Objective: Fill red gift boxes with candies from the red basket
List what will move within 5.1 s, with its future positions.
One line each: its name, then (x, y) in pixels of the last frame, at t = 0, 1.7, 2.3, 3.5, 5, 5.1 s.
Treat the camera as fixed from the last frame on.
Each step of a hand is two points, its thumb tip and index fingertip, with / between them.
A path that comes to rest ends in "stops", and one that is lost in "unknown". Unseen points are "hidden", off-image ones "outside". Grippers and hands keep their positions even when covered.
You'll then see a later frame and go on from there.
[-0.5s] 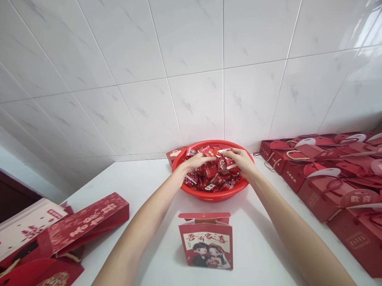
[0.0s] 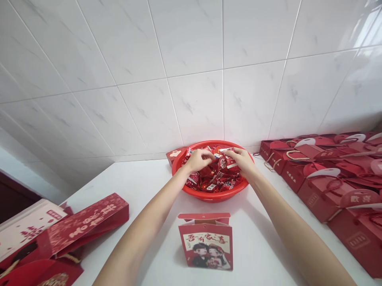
red gift box with cartoon couple: (207, 244) (207, 244) (207, 244) (207, 244) (210, 214) (215, 219)
right hand: (221, 151)/(222, 153) (221, 152)/(223, 154) (223, 150)/(223, 151) (222, 150)/(223, 152) (221, 149)/(220, 145) (221, 149)/(220, 145)

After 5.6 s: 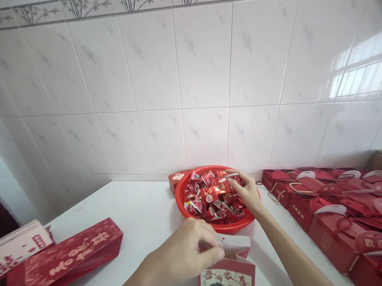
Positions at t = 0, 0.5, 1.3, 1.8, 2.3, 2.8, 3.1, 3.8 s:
red gift box with cartoon couple: (228, 269) (230, 270) (231, 275) (232, 274) (239, 280) (235, 274) (235, 265) (236, 265)
handful of red wrapped candies: (233, 182) (237, 191) (249, 219) (240, 214) (243, 223) hidden hidden hidden
left hand: (227, 253)/(216, 272) (232, 285)/(223, 242) (233, 279)/(227, 239) outside/(232, 238) outside/(241, 249) (235, 264)/(235, 236) (231, 251)/(232, 232) (222, 246)/(226, 255)

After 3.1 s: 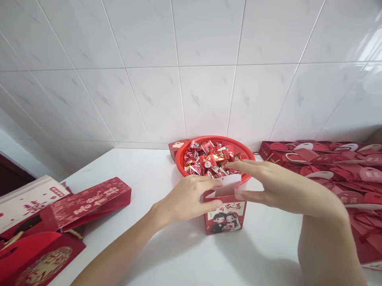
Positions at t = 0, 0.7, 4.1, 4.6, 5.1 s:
dark red gift box with gold lettering: (88, 206) (88, 206) hidden (163, 191) (163, 191)
cream gift box with red print: (32, 203) (32, 203) hidden (164, 149) (164, 149)
small red gift box with gold emblem: (39, 260) (39, 260) (39, 260) (39, 260) (102, 213)
left hand: (223, 199)/(225, 187) (215, 197)/(218, 202) unknown
right hand: (237, 189)/(224, 168) (240, 187)/(250, 193) outside outside outside

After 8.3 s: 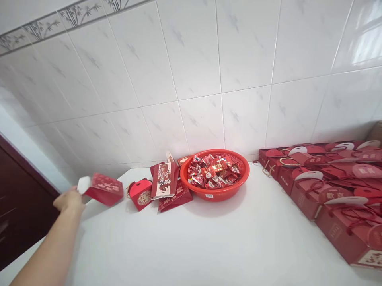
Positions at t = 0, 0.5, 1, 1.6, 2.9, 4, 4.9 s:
red floral gift box with white flap: hidden (172, 180) (214, 212) stops
handful of red wrapped candies: hidden hidden hidden hidden (216, 167) (216, 165) (230, 161)

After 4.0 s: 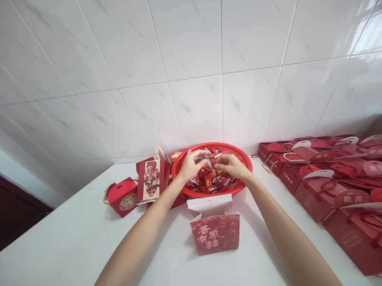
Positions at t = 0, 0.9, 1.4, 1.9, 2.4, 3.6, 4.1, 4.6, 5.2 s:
handful of red wrapped candies: (213, 162) (230, 157) (217, 161) (215, 158) (214, 160) (216, 158) (225, 154) stops
left hand: (207, 159)/(208, 154) (215, 162)/(216, 156) (209, 161)/(215, 152) (210, 156)/(209, 150) (213, 156)/(213, 156) (213, 159)/(212, 154) (217, 186)/(223, 178) (216, 189)/(222, 173) (209, 166)/(205, 166)
right hand: (214, 164)/(217, 166) (229, 153)/(231, 151) (216, 161)/(221, 158) (216, 162)/(218, 156) (216, 166)/(215, 156) (212, 162)/(209, 153) (222, 155)/(224, 152) stops

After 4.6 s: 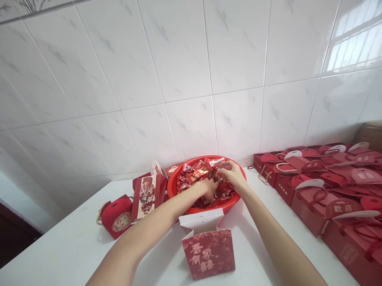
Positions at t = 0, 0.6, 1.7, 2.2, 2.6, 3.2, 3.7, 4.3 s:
handful of red wrapped candies: (220, 168) (220, 168) (211, 171) (214, 171) (214, 173) (222, 169) stops
left hand: (213, 203)/(219, 186) (205, 179)/(201, 180) (206, 167)/(209, 174) (205, 181)/(207, 163) (206, 179)/(207, 167) (207, 194)/(210, 193) (212, 199)/(219, 198) (203, 172)/(206, 174)
right hand: (218, 168)/(220, 165) (216, 169)/(218, 165) (210, 174)/(211, 171) (211, 172)/(213, 170) (210, 175)/(212, 170) (218, 168)/(220, 165) stops

